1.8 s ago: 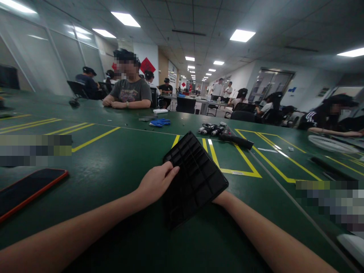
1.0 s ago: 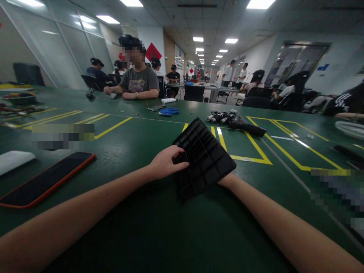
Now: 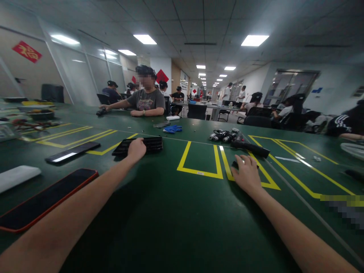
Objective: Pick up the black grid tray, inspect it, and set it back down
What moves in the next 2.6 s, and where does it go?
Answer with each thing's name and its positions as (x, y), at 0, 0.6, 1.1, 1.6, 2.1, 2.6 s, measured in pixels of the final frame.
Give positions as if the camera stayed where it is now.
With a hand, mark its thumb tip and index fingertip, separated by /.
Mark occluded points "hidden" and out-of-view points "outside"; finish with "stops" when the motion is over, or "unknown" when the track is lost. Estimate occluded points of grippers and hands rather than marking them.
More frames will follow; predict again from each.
left hand: (145, 143)/(146, 142) (158, 176)/(167, 171) (196, 235)/(202, 224) (168, 172)/(161, 173) (145, 149)/(145, 149) (153, 146)/(144, 146)
right hand: (232, 166)/(234, 156) (182, 223)/(175, 204) (231, 163)/(235, 155) (236, 166)/(236, 161) (236, 166)/(236, 161) (238, 165)/(242, 161)

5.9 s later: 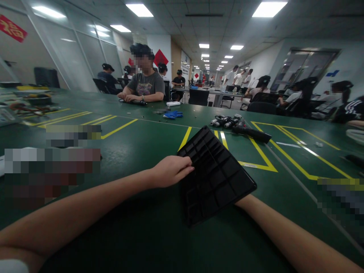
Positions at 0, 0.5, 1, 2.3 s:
black grid tray: (213, 174) (214, 174) (187, 141) (139, 133)
small black device: hidden hidden (222, 155) (259, 156)
left hand: (193, 170)/(189, 173) (196, 172)/(192, 163) (177, 144)/(171, 142) (187, 159)/(193, 154)

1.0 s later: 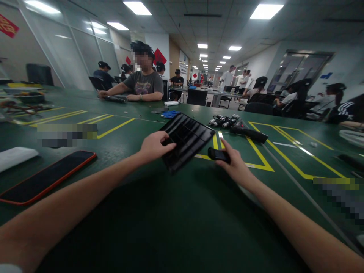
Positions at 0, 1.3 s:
black grid tray: (185, 141) (135, 133)
small black device: (220, 155) (256, 156)
left hand: (175, 145)/(168, 142) (185, 160)/(190, 154)
right hand: (219, 159)/(220, 142) (195, 190)/(186, 179)

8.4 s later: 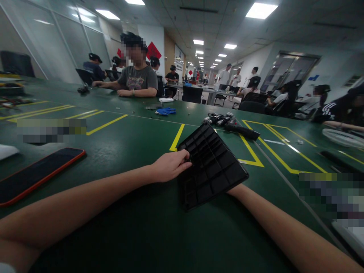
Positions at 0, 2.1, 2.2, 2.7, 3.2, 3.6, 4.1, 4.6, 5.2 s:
black grid tray: (209, 165) hidden (152, 128) (147, 127) (147, 127) (147, 127) (147, 127) (147, 127) (163, 128)
small black device: hidden (235, 144) (236, 145) (237, 147) (237, 147) (237, 147) (237, 147) (237, 147) (226, 145)

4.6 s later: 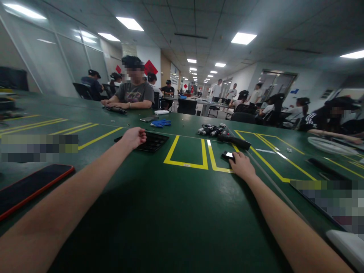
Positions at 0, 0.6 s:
black grid tray: (144, 141) (158, 141)
small black device: (230, 157) (220, 157)
left hand: (148, 132)/(145, 132) (158, 144)/(151, 145)
right hand: (230, 159)/(232, 153) (218, 160)/(219, 153)

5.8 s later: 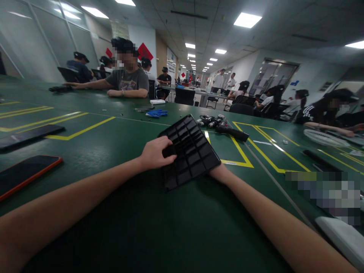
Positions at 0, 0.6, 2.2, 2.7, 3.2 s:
black grid tray: (188, 152) (122, 133) (122, 134) (122, 134) hidden
left hand: (173, 155)/(170, 147) (129, 133)/(113, 134) (154, 145)/(151, 145) (126, 120)/(124, 129) unknown
right hand: (201, 158)/(200, 147) (237, 152)/(242, 148) (236, 152)/(240, 148) (237, 152)/(240, 148) (232, 151)/(235, 146)

